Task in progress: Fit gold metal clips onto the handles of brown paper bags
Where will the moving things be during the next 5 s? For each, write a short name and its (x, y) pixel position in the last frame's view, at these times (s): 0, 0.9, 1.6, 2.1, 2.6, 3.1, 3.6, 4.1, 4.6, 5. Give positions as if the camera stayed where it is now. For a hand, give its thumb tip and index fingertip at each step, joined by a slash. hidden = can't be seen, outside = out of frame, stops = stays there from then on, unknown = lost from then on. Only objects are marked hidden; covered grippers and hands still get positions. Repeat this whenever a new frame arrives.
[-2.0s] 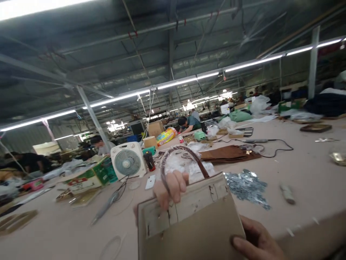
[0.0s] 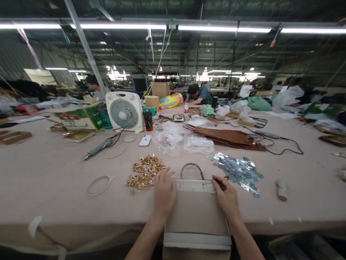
brown bag panel with handle: (196, 213) (193, 214) (192, 212) (200, 204) (200, 207) (194, 212) (194, 214) (191, 210) (193, 206) (193, 206)
left hand: (171, 182)/(175, 173) (190, 192)/(191, 189) (190, 193)/(190, 185) (191, 191)/(189, 182) (192, 191)/(189, 182) (190, 194)/(190, 184) (204, 199)/(203, 187) (211, 192)/(209, 186) (212, 190)/(211, 186) (211, 190)/(210, 189)
right hand: (213, 180)/(212, 177) (205, 186)/(202, 181) (197, 190)/(193, 186) (216, 182)/(213, 177) (267, 187)/(263, 183) (256, 187)/(255, 185) (256, 187)/(257, 186) (260, 186)/(256, 184) stops

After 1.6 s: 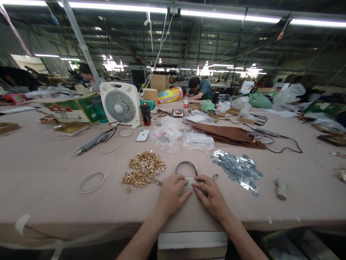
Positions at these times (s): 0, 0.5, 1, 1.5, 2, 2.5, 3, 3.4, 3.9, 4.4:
brown bag panel with handle: (192, 212) (201, 204) (201, 207) (194, 212) (194, 214) (190, 209) (193, 205) (194, 205) (194, 205) (196, 215)
left hand: (191, 192)/(190, 184) (192, 190)/(190, 181) (192, 190)/(190, 181) (190, 193)/(190, 183) (205, 199)/(205, 186) (212, 191)/(211, 185) (213, 190)/(212, 185) (212, 189)/(211, 188) (212, 188)/(210, 188) (203, 198)/(201, 182)
right hand: (198, 189)/(193, 185) (219, 182)/(215, 176) (271, 187)/(266, 183) (259, 187)/(257, 184) (259, 186)/(258, 185) (262, 185)/(258, 183) (264, 186)/(259, 183) (264, 186)/(258, 183) (264, 186)/(258, 183) (260, 186)/(258, 185)

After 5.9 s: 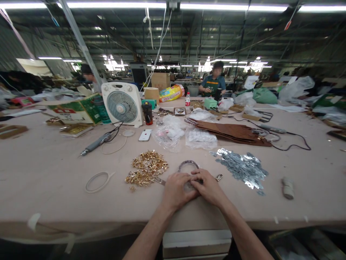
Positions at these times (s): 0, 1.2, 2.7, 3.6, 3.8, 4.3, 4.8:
brown bag panel with handle: (195, 212) (195, 212) (198, 204) (195, 209) stops
small silver metal plate: hidden hidden hidden (247, 179) (223, 175) (213, 183) (213, 183)
left hand: (198, 191)/(196, 179) (199, 190)/(195, 179) (197, 188)/(193, 176) (217, 194)/(210, 187) (216, 191)/(210, 187) (216, 190)/(210, 187) (215, 187)/(211, 188)
right hand: (194, 182)/(190, 183) (195, 184)/(190, 181) (263, 183)/(260, 184) (250, 179)/(249, 176) (226, 175)/(224, 172) (217, 180)/(215, 179) (216, 180)/(214, 179)

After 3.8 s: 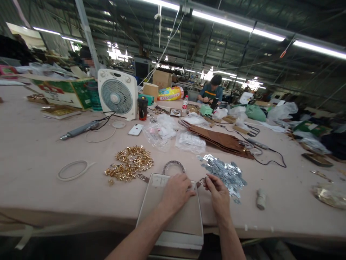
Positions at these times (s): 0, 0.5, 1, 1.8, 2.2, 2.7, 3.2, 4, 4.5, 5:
brown bag panel with handle: (172, 209) (171, 210) (171, 210) (171, 211) (171, 211) (172, 202) (173, 200) (170, 204) (170, 216) (169, 216)
small silver metal plate: (205, 180) (195, 187) (194, 187) (190, 188) stops
left hand: (196, 195)/(191, 190) (196, 194)/(191, 190) (196, 190)/(192, 191) (199, 198)/(191, 186) (199, 195)/(191, 186) (194, 191)/(194, 185) (195, 193)/(193, 185) (194, 195)/(193, 186) (162, 197)/(159, 179) (157, 196)/(155, 187)
right hand: (207, 180)/(206, 176) (198, 183)/(197, 182) (197, 183)/(196, 183) (194, 186)/(192, 187) (193, 185)/(191, 186) (197, 183)/(196, 179) (242, 186)/(241, 186) (246, 187)/(243, 183) unknown

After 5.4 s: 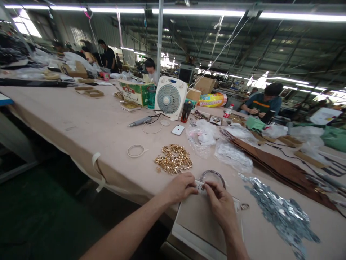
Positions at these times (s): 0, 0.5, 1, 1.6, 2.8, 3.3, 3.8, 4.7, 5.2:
brown bag panel with handle: (204, 220) (206, 222) (206, 220) (208, 220) (211, 216) (212, 223) (210, 221) stops
small silver metal plate: (203, 186) (195, 187) (192, 187) (194, 187) (198, 186) stops
short beige cylindrical tool: outside outside outside outside outside (260, 217) (248, 202) (242, 201) (244, 212)
left hand: (199, 193)/(196, 191) (201, 200)/(198, 185) (200, 198)/(199, 185) (198, 197)/(200, 184) (200, 193)/(198, 181) (198, 194)/(203, 184) (244, 241)/(242, 216) (241, 230)/(238, 216) (239, 226)/(237, 202)
right hand: (207, 186)/(206, 184) (200, 184)/(199, 185) (198, 183)/(196, 184) (198, 186)/(196, 184) outside (285, 214)/(277, 206) (267, 189)/(260, 189) (252, 186)/(245, 192) (250, 205)/(242, 210)

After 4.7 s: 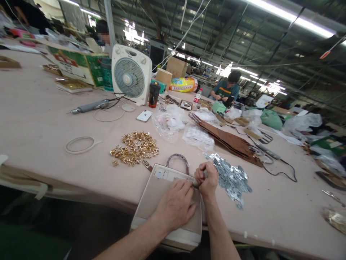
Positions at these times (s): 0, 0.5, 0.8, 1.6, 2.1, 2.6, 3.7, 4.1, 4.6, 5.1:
short beige cylindrical tool: (201, 178) (202, 190) (213, 189) (202, 188) (201, 188) (201, 186) (201, 183) (182, 172) (181, 171) (186, 177)
left hand: (197, 206)/(196, 194) (196, 202)/(196, 181) (200, 206)/(196, 180) (198, 204)/(197, 184) (200, 207)/(196, 182) (199, 206)/(196, 182) (177, 183)/(178, 179) stops
right hand: (208, 164)/(202, 171) (204, 183)/(198, 188) (228, 178)/(222, 180) (206, 175)/(201, 184) (212, 169)/(208, 180) (202, 167)/(201, 179) (214, 167)/(209, 174) (191, 151)/(188, 158) (190, 152)/(188, 159) unknown

